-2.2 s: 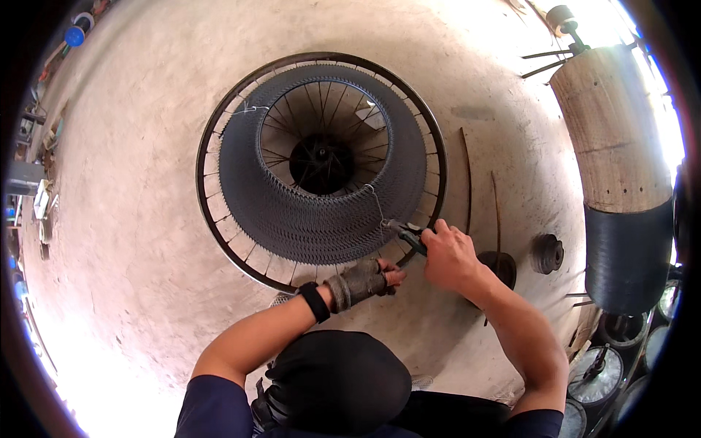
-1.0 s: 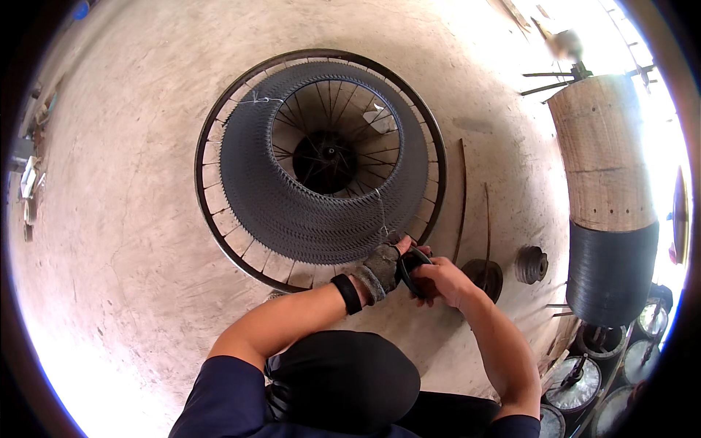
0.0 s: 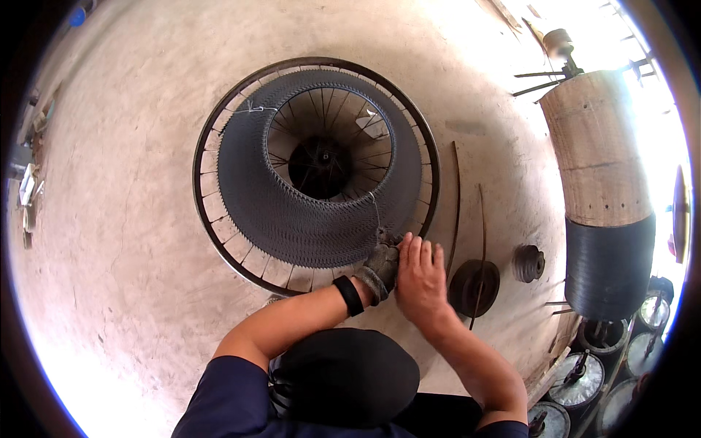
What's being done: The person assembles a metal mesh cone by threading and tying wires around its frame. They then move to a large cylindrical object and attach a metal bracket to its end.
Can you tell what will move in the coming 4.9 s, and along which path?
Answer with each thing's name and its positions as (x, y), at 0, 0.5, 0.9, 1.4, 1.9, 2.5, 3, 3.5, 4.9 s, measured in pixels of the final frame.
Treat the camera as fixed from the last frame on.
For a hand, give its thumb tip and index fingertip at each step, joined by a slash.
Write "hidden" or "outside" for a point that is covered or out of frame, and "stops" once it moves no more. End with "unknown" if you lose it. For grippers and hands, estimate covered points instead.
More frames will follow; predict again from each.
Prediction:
black mesh cone on spoked wheel rim: (317, 174) (317, 174) (317, 174) (317, 174) (317, 174) (317, 174) (317, 174) (317, 174) (339, 136)
dark-handled pliers: (395, 243) (407, 259) (402, 250) (405, 253) (400, 246) hidden hidden hidden (331, 383)
left hand: (400, 233)/(413, 240) (408, 243)/(415, 267) (401, 238)/(407, 248) (402, 255)/(411, 269) (371, 280)/(370, 285) (287, 272)/(288, 277) (252, 311)/(257, 319) (278, 295)/(272, 291) (249, 219)/(249, 229)
right hand: (411, 262)/(418, 234) (403, 258)/(400, 268) (410, 271)/(421, 241) (413, 275)/(409, 270) (420, 270)/(409, 260) (418, 228)/(417, 217) (396, 219)/(396, 215) (425, 282)/(427, 280) (384, 237)/(379, 243)

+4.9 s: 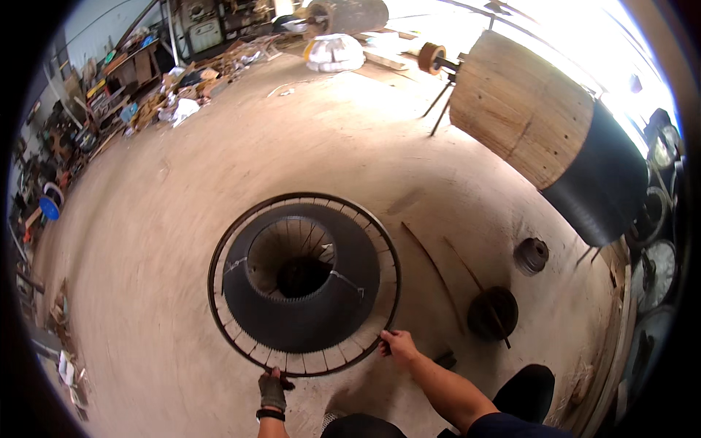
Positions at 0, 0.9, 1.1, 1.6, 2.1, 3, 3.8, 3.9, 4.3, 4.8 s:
black mesh cone on spoked wheel rim: (303, 283) (311, 273) (299, 270) (302, 261) stops
pair of thin wooden sticks: (460, 283) (460, 283) (460, 283) (468, 387) (421, 339) (434, 388) outside (530, 436) (513, 327) (502, 416)
large rusty grooved pulley: (493, 313) (493, 313) (493, 313) (493, 313) (493, 313) (477, 408) (554, 430) (559, 433) outside outside
small stepped metal pulley: (531, 255) (531, 255) (531, 255) (531, 255) (531, 255) (531, 255) (531, 255) (531, 255) (514, 327) (531, 407)
left hand: (276, 367)/(279, 374) (295, 332)/(297, 337) (296, 327)/(304, 333) (293, 379)/(293, 382) outside outside outside outside outside outside
right hand: (383, 333)/(382, 339) (389, 437)/(389, 434) outside outside (428, 376)/(436, 369) (441, 409)/(449, 397) outside/(530, 429) (539, 437)/(541, 433) (531, 349)/(536, 344) (519, 422)/(527, 413)

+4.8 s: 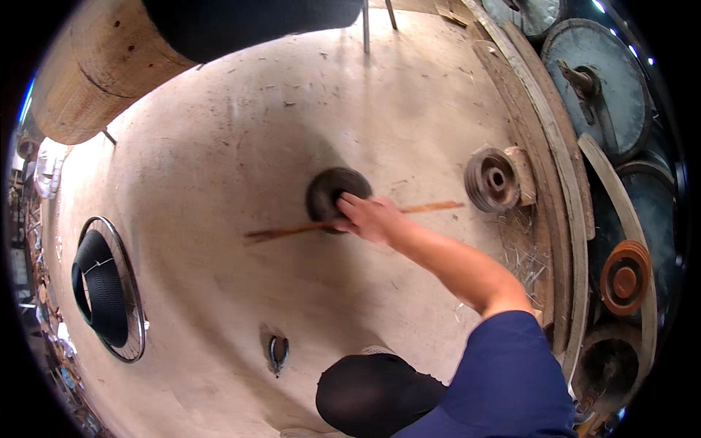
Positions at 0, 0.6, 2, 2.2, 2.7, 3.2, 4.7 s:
pair of thin wooden sticks: (353, 221) (335, 341) (407, 273) (418, 314) stops
small stepped metal pulley: (337, 198) (510, 318) stops
left hand: (212, 418)/(215, 422) (226, 426)/(226, 429) (209, 419)/(213, 420) outside unknown
right hand: (344, 227)/(349, 206) (362, 332)/(348, 322) (393, 273)/(400, 259) (159, 269)/(157, 246) (197, 437)/(201, 415) (146, 96)/(163, 111) (23, 193)/(28, 190)

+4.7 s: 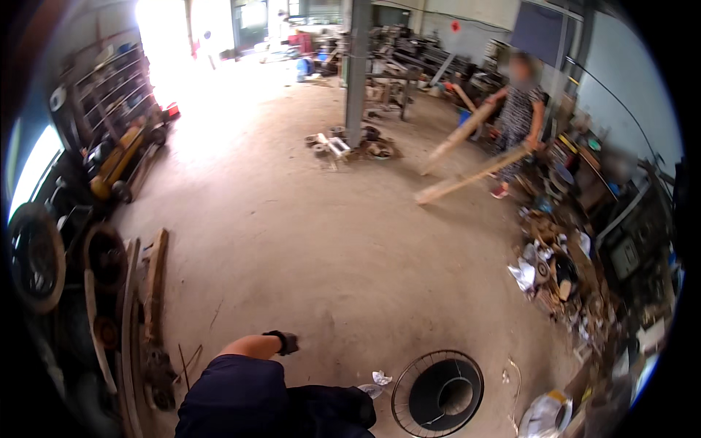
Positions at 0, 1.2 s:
left hand: (299, 349)/(289, 353) (205, 254)/(207, 256)
right hand: outside (335, 299)/(339, 302)

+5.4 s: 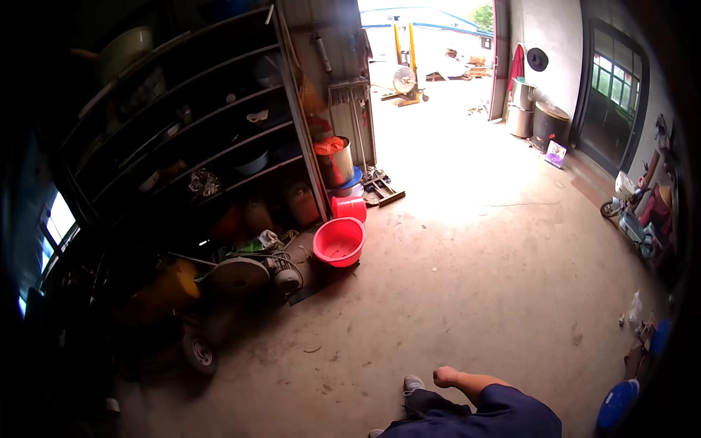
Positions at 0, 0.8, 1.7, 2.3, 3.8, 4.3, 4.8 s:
left hand: outside (369, 327)/(367, 332) (412, 190)/(409, 194) (405, 110)/(405, 113) (359, 105)/(360, 105) (330, 88)/(330, 90) (327, 90)/(327, 92)
right hand: (439, 376)/(439, 375) (474, 273)/(473, 274) (476, 160)/(477, 162) (465, 142)/(467, 144) (361, 84)/(364, 86) (343, 81)/(343, 86) (337, 86)/(337, 90)

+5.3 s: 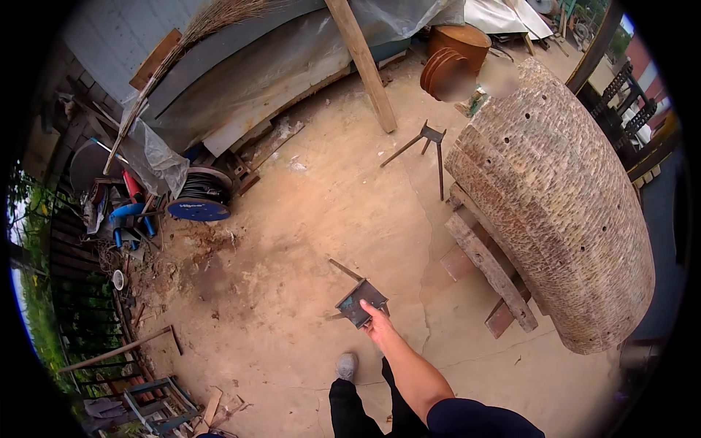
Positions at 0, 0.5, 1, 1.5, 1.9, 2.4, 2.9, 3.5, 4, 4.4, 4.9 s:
metal tripod stand with blue paint mark: (360, 302) (418, 365) (432, 367) (397, 287) (399, 239) (398, 235) (423, 177) (445, 135) stops
dark metal tripod stand: (430, 138) (430, 138) (430, 138) (430, 138) (430, 138) (427, 133) (426, 128) (427, 128) (424, 114) (426, 126) (435, 119)
left hand: outside (274, 391)/(272, 390) (224, 354)/(222, 356) (271, 154)/(269, 155) (388, 136)/(385, 139) (417, 135)/(413, 141) (415, 133)/(416, 137) (413, 126)/(413, 130) (407, 118)/(402, 121) (416, 136)/(414, 145) (426, 134)/(427, 138)
right hand: (363, 302)/(363, 301) (424, 361)/(425, 357) (453, 354)/(443, 361) (422, 289)/(411, 302) (413, 254)/(403, 260) (407, 252)/(398, 266) (394, 197)/(403, 202) (431, 136)/(426, 151) (424, 114)/(424, 126) (419, 117)/(426, 128) (442, 122)/(443, 130)

